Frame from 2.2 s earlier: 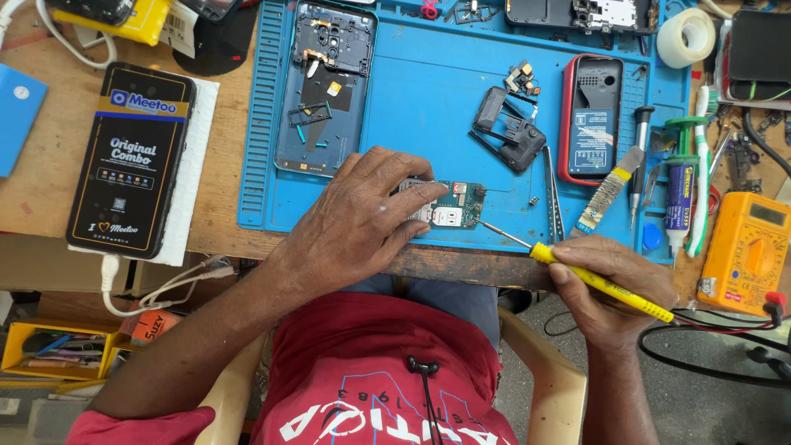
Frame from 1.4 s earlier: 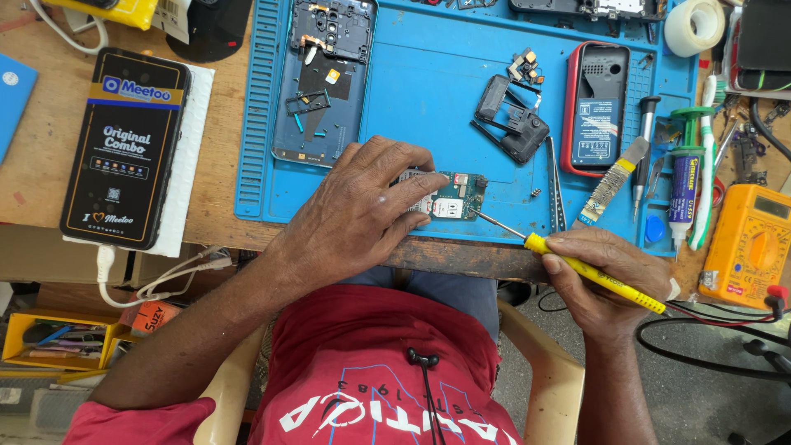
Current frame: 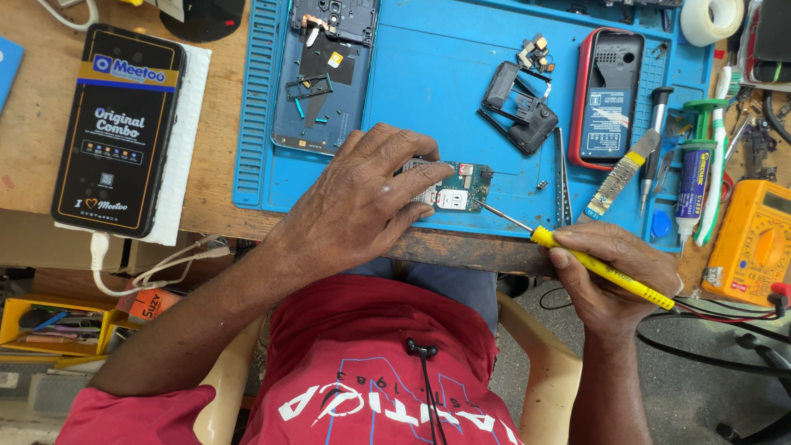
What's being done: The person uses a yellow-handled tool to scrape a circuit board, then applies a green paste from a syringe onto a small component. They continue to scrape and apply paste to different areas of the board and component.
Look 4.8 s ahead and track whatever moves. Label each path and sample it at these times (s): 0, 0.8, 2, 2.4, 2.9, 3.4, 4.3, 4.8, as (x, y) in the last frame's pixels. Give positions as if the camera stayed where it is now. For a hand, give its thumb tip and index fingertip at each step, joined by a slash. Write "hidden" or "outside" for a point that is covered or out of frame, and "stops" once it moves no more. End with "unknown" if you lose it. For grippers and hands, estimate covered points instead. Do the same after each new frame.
yellow-handled soldering iron: (583, 260) (583, 259) (573, 284) (549, 297) (537, 293) (534, 290) stops
right hand: (556, 240)/(566, 232) (557, 238)/(566, 232) (554, 266)/(569, 257) (536, 270)/(550, 263) (517, 268)/(534, 260) (517, 264)/(532, 259) (515, 263)/(531, 256) (512, 260)/(531, 253)

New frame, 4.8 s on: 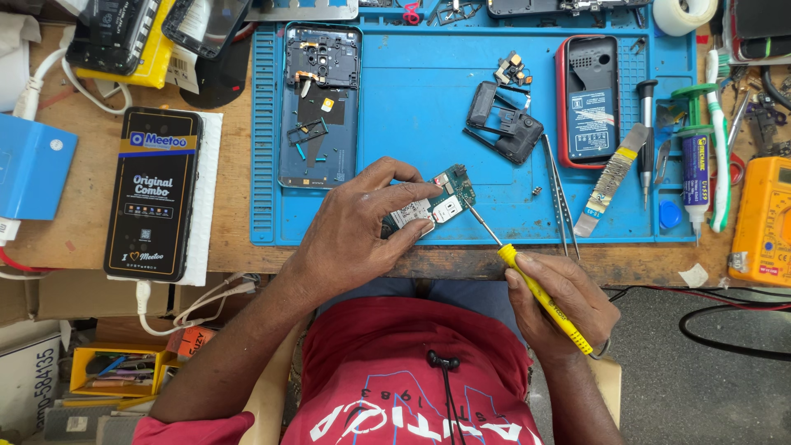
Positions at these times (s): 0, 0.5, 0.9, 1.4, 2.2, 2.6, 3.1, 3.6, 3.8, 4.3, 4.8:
yellow-handled soldering iron: (533, 286) (532, 285) (535, 286) (534, 285) (583, 288) (542, 295) (536, 292) (532, 289) stops
left hand: (427, 225)/(437, 190) (428, 226)/(437, 192) (427, 225)/(437, 189) (428, 226)/(438, 190) (418, 209)/(444, 177) (425, 217)/(441, 175) stops
right hand: (511, 264)/(526, 255) (510, 265)/(525, 253) (513, 265)/(527, 256) (513, 265)/(527, 256) (559, 271)/(570, 260) (520, 269)/(531, 261) (514, 271)/(528, 259) (509, 270)/(523, 260) (509, 267)/(524, 259) (511, 267)/(525, 258) (507, 266)/(519, 257)

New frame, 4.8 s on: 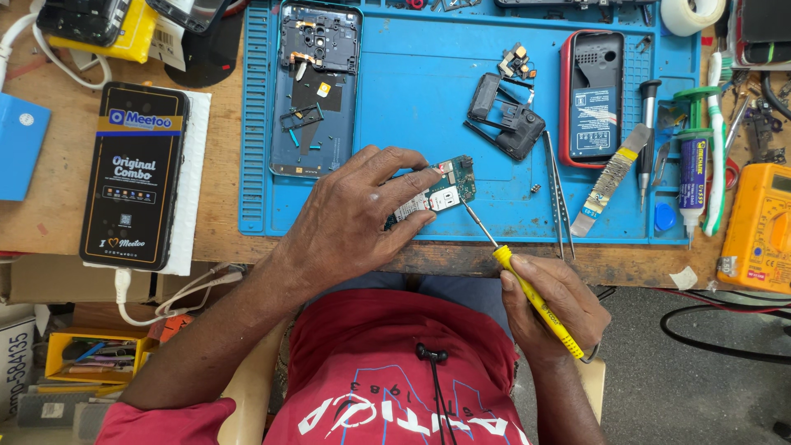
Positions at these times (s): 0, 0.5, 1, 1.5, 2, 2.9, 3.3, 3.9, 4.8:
yellow-handled soldering iron: (528, 288) (592, 300) (781, 199) outside (654, 195) (674, 253) stops
green phone circuit board: (425, 192) (430, 197) (439, 204) (427, 199) stops
flux syringe with green plunger: (693, 164) (693, 164) (715, 176) (707, 174) (516, 162) (460, 151) stops
left hand: (428, 219)/(439, 172) (427, 219)/(440, 175) (437, 231)/(459, 189) (444, 223)/(444, 160) (504, 208)/(500, 62) (471, 173)/(448, 96) (472, 177)/(450, 100) (473, 174)/(451, 102) (470, 175)/(452, 108)
right hand: (506, 267)/(520, 258) (577, 287)/(596, 265) (724, 189)/(769, 146) (674, 191)/(790, 159) (541, 194)/(665, 158) (603, 226)/(692, 223) stops

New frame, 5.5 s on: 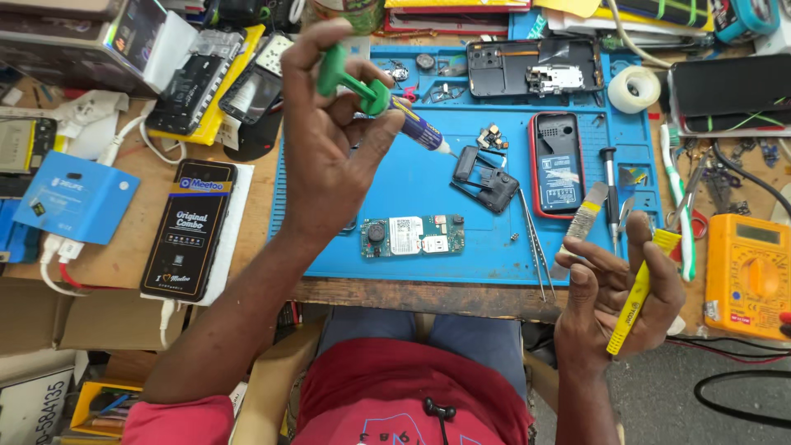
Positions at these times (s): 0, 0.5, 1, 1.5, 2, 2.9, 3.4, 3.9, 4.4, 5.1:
yellow-handled soldering iron: (644, 279) (650, 288) (646, 292) (603, 322) (540, 331) (511, 334) stops
flux syringe with green plunger: (398, 114) (427, 116) (467, 107) (451, 126) stops
left hand: (404, 115)/(343, 50) (431, 117)/(388, 97) (467, 110)/(430, 95) (456, 197)/(452, 159) (429, 260)/(441, 212) (438, 240)/(441, 209) stops
right hand: (585, 260)/(650, 249) (588, 274)/(656, 255) (585, 270)/(654, 250) (594, 316)/(597, 276) (516, 309)/(529, 298) (491, 314)/(504, 302) stops

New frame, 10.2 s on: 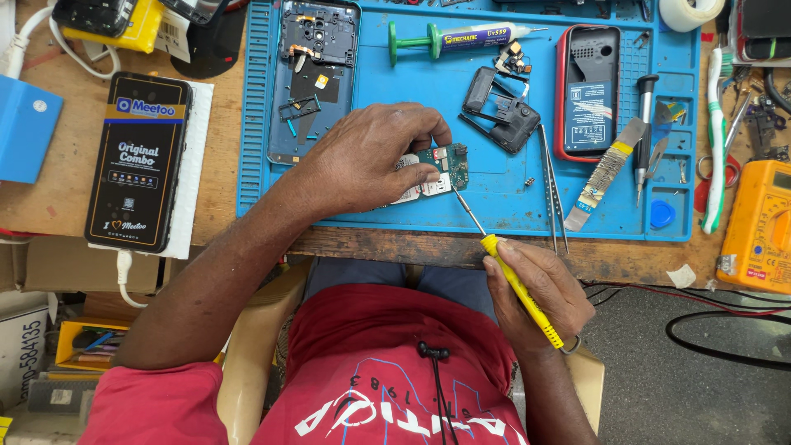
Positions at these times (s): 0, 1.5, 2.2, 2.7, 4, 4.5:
yellow-handled soldering iron: (513, 277) (688, 243) (775, 307) (762, 345) (667, 260) (651, 250)
green phone circuit board: (417, 174) (443, 206) stops
metal strip wound with solder wire: (604, 174) (639, 194) (729, 249) (721, 277) (583, 223) (572, 221)
metal tweezers: (552, 187) (552, 187) (552, 187) (540, 220) (614, 158) (614, 158)
red and black phone housing: (587, 93) (587, 93) (620, 154) (645, 95) stops
left hand: (433, 180)/(440, 144) (467, 251)/(487, 216) (620, 142)/(694, 165) (567, 202)/(575, 208) (545, 210)/(565, 196) (522, 205)/(527, 201)
right hand: (489, 256)/(505, 246) (629, 234)/(693, 201) (696, 264)/outside (684, 292)/(774, 318) (605, 252)/(659, 229) (601, 250)/(642, 222)

